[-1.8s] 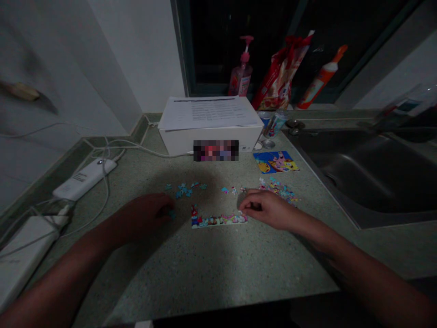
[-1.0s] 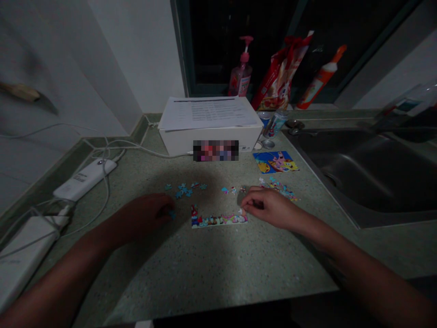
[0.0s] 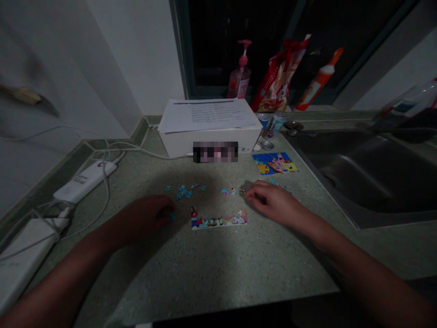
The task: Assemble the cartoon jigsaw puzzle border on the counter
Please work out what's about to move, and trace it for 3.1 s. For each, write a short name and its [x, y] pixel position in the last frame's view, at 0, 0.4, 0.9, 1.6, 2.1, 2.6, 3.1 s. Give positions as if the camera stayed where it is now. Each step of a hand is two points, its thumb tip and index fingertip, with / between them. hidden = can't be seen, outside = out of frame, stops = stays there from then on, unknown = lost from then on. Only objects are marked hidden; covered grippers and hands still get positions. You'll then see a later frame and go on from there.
right hand: [250, 199]/[245, 202] [254, 192]/[250, 195] [253, 192]/[249, 195] [252, 192]/[248, 194] [252, 192]/[247, 194] [251, 191]/[245, 189] [251, 192]/[245, 191]

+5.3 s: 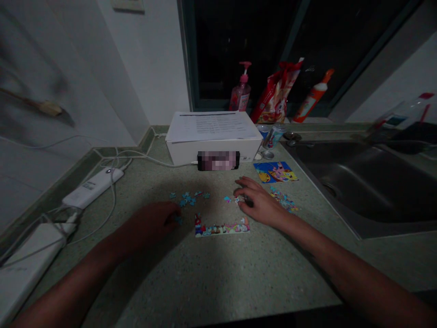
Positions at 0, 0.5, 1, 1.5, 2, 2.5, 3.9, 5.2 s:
white patterned puzzle piece: [237, 200] [238, 202] [240, 207] [239, 207] [240, 207] [240, 208] [243, 216] [244, 213]
right hand: [241, 202]/[234, 197] [243, 204]/[238, 200] [242, 206]/[239, 204] [243, 209]/[240, 207] [243, 209]/[240, 206] [244, 210]/[242, 208] [250, 214]/[245, 216] [251, 210]/[244, 210]

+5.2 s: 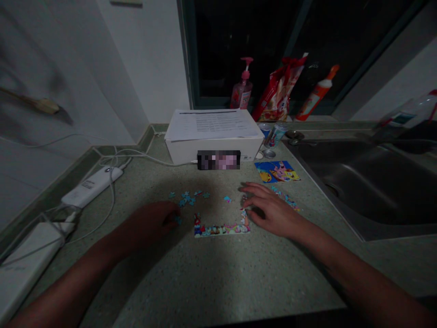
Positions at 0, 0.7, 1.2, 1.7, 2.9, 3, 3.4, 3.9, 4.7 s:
right hand: [251, 210]/[244, 210] [248, 215]/[244, 212] [249, 217]/[239, 215] [250, 218]/[237, 216] [250, 216]/[244, 220] [250, 216]/[244, 220] [251, 210]/[243, 212] [250, 201]/[245, 196] [250, 201]/[245, 199]

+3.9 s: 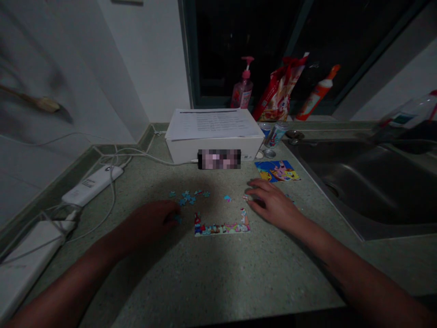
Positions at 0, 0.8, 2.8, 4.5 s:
white and pink puzzle piece: [245, 199] [245, 199] [242, 206] [242, 207]
right hand: [250, 200]/[245, 196] [250, 200]/[245, 199] [248, 205]/[242, 206] [255, 201]/[244, 201]

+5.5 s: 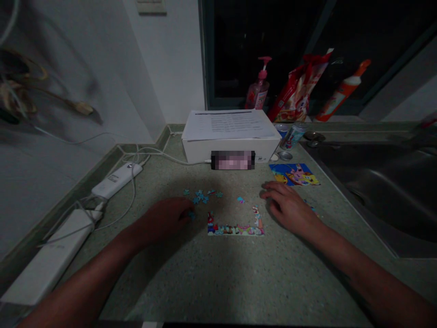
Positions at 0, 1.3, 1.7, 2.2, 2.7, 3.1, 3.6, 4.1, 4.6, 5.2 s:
left hand: [186, 217]/[190, 217] [188, 216]/[190, 216] [188, 215]/[191, 215] [171, 192]/[173, 197] [177, 199]/[177, 202] [180, 205]/[180, 203] [179, 203]/[183, 204] [189, 215]/[192, 210] stops

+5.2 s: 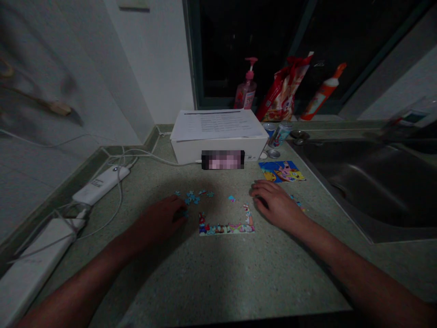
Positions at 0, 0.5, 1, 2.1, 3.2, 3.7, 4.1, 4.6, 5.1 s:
blue and pink puzzle piece: [231, 198] [231, 198] [231, 198] [234, 198] [245, 198] [246, 201] stops
right hand: [256, 198]/[249, 198] [250, 198]/[243, 197] [234, 199]/[227, 196] [234, 203]/[233, 199] [246, 197]/[245, 198] stops

